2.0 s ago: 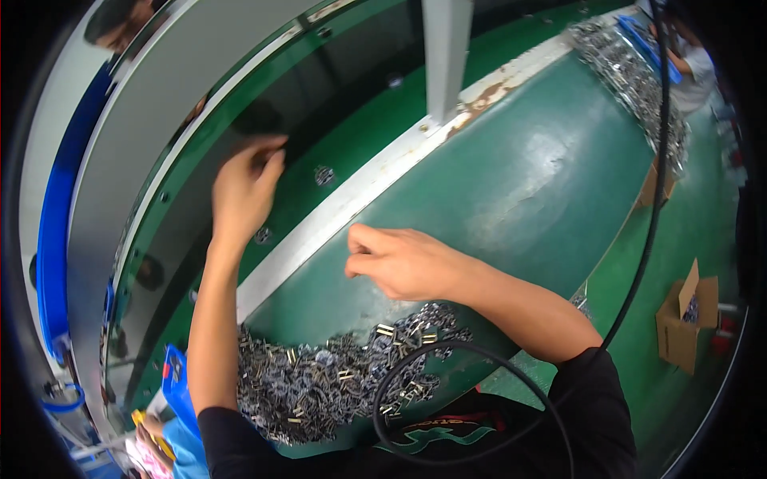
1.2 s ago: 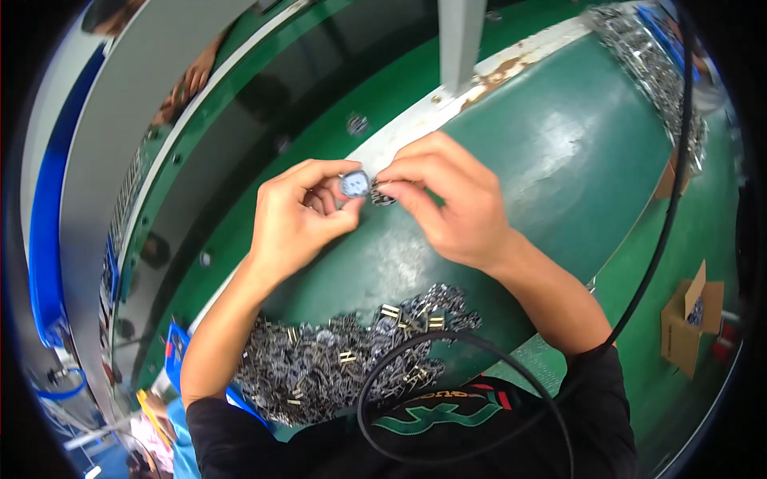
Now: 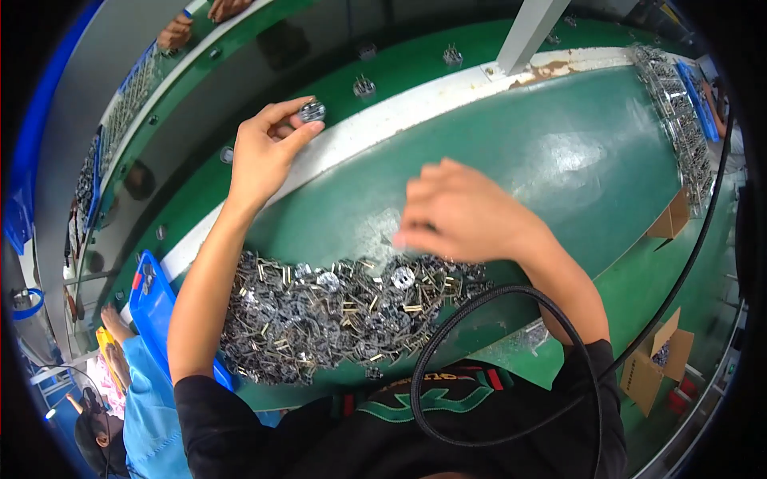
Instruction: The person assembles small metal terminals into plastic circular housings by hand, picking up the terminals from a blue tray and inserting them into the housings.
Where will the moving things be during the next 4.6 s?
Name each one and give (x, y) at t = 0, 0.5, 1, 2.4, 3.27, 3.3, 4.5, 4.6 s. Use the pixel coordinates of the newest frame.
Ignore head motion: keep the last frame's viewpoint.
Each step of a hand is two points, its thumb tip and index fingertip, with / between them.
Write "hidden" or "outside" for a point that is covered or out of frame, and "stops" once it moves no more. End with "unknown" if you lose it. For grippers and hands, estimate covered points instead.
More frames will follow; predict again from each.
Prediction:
gray round plastic housing: (367, 51) (367, 51) (379, 30) (384, 201) hidden hidden hidden hidden
gray round plastic housing: (226, 154) (226, 154) (226, 154) (226, 154) (226, 154) (226, 154) (230, 337) (233, 323)
pronged metal terminal: hidden (428, 213) (447, 161) (396, 192) hidden hidden hidden hidden
pronged metal terminal: hidden hidden hidden hidden (351, 262) (348, 260) (208, 355) (219, 334)
left hand: (318, 129)/(312, 104) (314, 65)/(329, 40) (369, 54)/(380, 42) (404, 209)/(378, 191) (321, 96)/(312, 75) (331, 96)/(326, 74) (288, 302)/(282, 273) (260, 288)/(259, 265)
right hand: (405, 231)/(411, 220) (409, 230)/(422, 225) (437, 152)/(429, 137) (402, 187)/(397, 174) (391, 249)/(379, 239) (394, 244)/(380, 233) (307, 303)/(282, 289) (327, 294)/(301, 274)

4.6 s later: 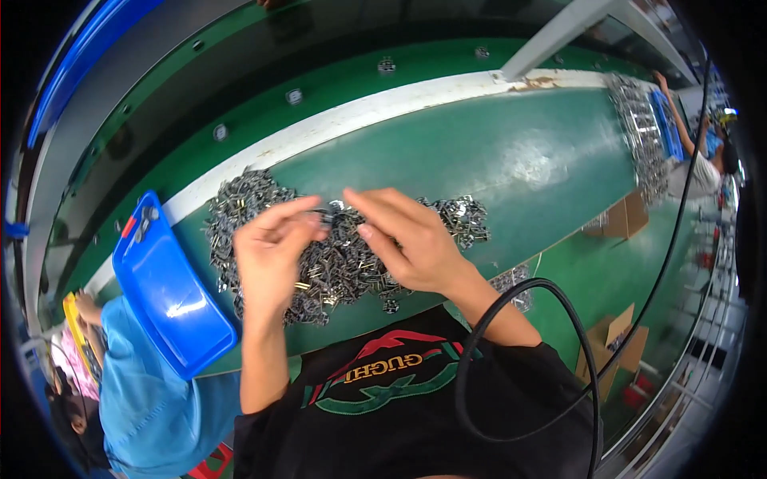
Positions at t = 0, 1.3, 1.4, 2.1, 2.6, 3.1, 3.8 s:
gray round plastic housing: (322, 220) (223, 116) stops
gray round plastic housing: (294, 96) (330, 94) (316, 117) (296, 195) (302, 210) (293, 138) (339, 57)
pronged metal terminal: (325, 219) (223, 114) stops
pronged metal terminal: hidden (395, 159) (377, 154) (297, 193) (302, 210) (292, 135) (339, 55)
left hand: (305, 216)/(306, 195) (339, 116)/(330, 91) (338, 141)/(322, 114) (323, 218)/(333, 171) (331, 229)/(340, 198) (297, 154)/(299, 126) (268, 98)/(262, 72)
right hand: (377, 218)/(360, 198) (406, 167)/(405, 153) (391, 163)/(391, 149) (339, 193)/(330, 178) (340, 204)/(328, 191) (434, 160)/(426, 132) (482, 205)/(483, 191)

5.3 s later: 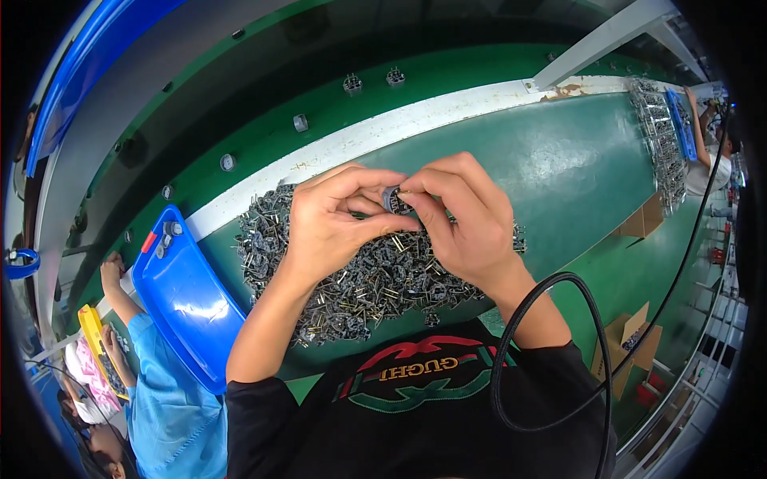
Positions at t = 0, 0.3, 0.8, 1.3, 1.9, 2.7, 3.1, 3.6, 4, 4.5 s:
gray round plastic housing: (393, 200) (386, 188) (303, 92) (313, 90) (336, 86) stops
gray round plastic housing: (300, 122) (300, 122) (300, 122) (351, 98) (354, 202) (293, 283) (316, 301) (306, 175) (318, 96) hidden
gray round plastic housing: (228, 162) (228, 162) (228, 162) (228, 162) (228, 162) (228, 162) (228, 162) (228, 162) (228, 162) (398, 73)
pronged metal terminal: (401, 200) (392, 188) (305, 90) (314, 88) (335, 83) stops
pronged metal terminal: hidden hidden hidden (406, 203) (396, 219) (353, 251) (339, 282) (314, 166) (322, 96) hidden
left hand: (410, 223)/(400, 180) (393, 205)/(394, 169) (299, 92)/(299, 85) (357, 109)/(352, 84) (328, 209)/(325, 169) (361, 254)/(330, 220) (380, 268)/(352, 239) (313, 164)/(310, 148) (317, 95)/(312, 89) (380, 103)/(391, 83)
right hand: (409, 193)/(412, 184) (404, 182)/(397, 167) (380, 206)/(373, 196) (412, 201)/(405, 193) (408, 228)/(393, 183) (375, 228)/(373, 214) (366, 252)/(359, 243) (376, 181)/(355, 157) (374, 207)/(351, 200) (441, 192)/(436, 185)

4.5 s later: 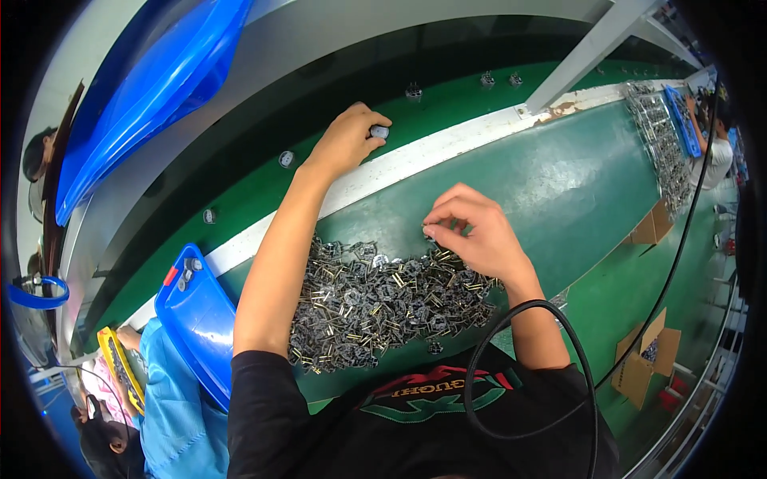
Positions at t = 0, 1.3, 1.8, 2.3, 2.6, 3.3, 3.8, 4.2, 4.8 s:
gray round plastic housing: (379, 132) (367, 264) (296, 158) hidden hidden hidden hidden hidden hidden
gray round plastic housing: (286, 158) (286, 158) (286, 158) (361, 126) (357, 130) (374, 297) (353, 308) (350, 310) (339, 280)
pronged metal terminal: (431, 234) (381, 249) hidden hidden hidden hidden hidden hidden hidden
pronged metal terminal: hidden hidden (361, 252) (443, 223) (428, 238) (379, 289) (335, 331) (338, 330) (315, 192)
left hand: (380, 143)/(389, 123) (371, 247)/(378, 216) (308, 147)/(305, 140) (356, 132)/(369, 114) (365, 144)/(361, 117) (393, 300)/(377, 265) (385, 304)/(366, 270) (380, 305)/(364, 268) (352, 273)/(349, 245)
right hand: (436, 229)/(432, 223) (398, 247)/(384, 236) (372, 256)/(383, 244) (443, 216)/(425, 204) (436, 222)/(422, 211) (378, 294)/(367, 282) (368, 300)/(357, 288) (377, 285)/(365, 277) (378, 269)/(355, 254)

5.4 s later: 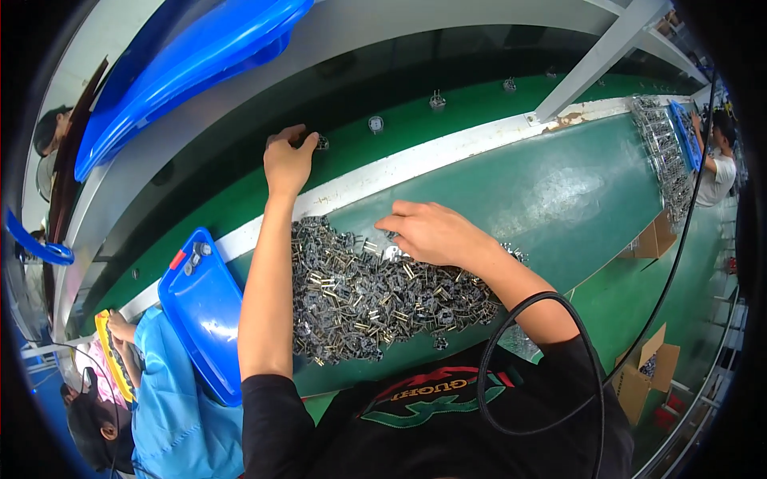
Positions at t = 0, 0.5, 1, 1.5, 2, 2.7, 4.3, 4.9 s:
gray round plastic housing: (320, 143) (330, 141) (349, 139) stops
gray round plastic housing: (375, 123) (379, 122) (364, 221) (378, 274) (362, 275) (277, 150) (284, 158) (284, 158)
gray round plastic housing: hidden hidden hidden hidden hidden hidden (262, 278) (331, 289)
pronged metal terminal: (322, 141) (332, 140) (349, 137) stops
pronged metal terminal: hidden (438, 213) (409, 224) (384, 274) hidden hidden hidden hidden
pronged metal terminal: hidden hidden hidden hidden hidden (394, 257) (348, 276) (357, 283)
left hand: (314, 135)/(308, 127) (380, 132)/(388, 116) (379, 234)/(367, 201) (389, 287)/(383, 246) (380, 275)/(378, 242) (273, 144)/(271, 143) (243, 281)/(250, 247) (320, 306)/(321, 269)
right hand: (399, 240)/(391, 233) (443, 224)/(426, 207) (416, 224)/(406, 206) (397, 269)/(384, 258) (396, 272)/(373, 266) (404, 265)/(404, 260) (361, 277)/(347, 259) (366, 282)/(351, 254)

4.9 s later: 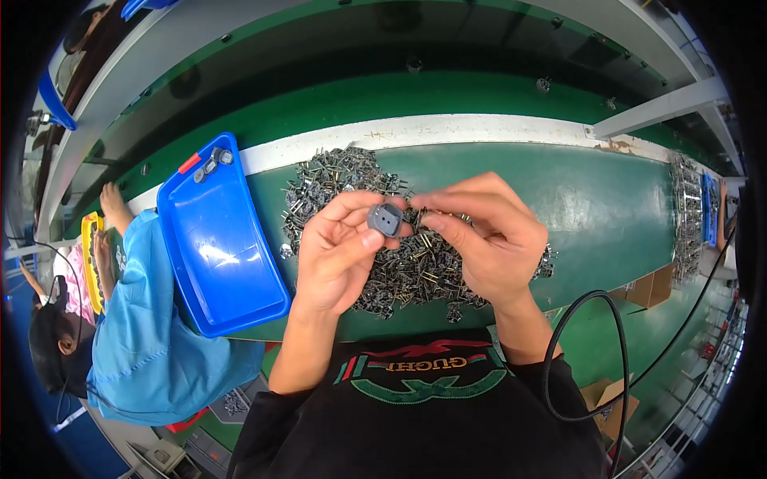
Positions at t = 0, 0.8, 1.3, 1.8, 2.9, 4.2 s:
gray round plastic housing: (385, 219) (382, 194) (305, 60) hidden hidden hidden
pile of metal terminals: (401, 254) (401, 254) (401, 254) (394, 245) (392, 235) (367, 235)
left hand: (367, 235)/(378, 195) (377, 203)/(376, 172) (296, 60)/(296, 53) (322, 148)/(310, 131) unknown
right hand: (429, 221)/(430, 184) (422, 216)/(412, 185) (560, 269)/(562, 258) (500, 240)/(524, 204) (478, 293)/(508, 227) (534, 295)/(546, 286)

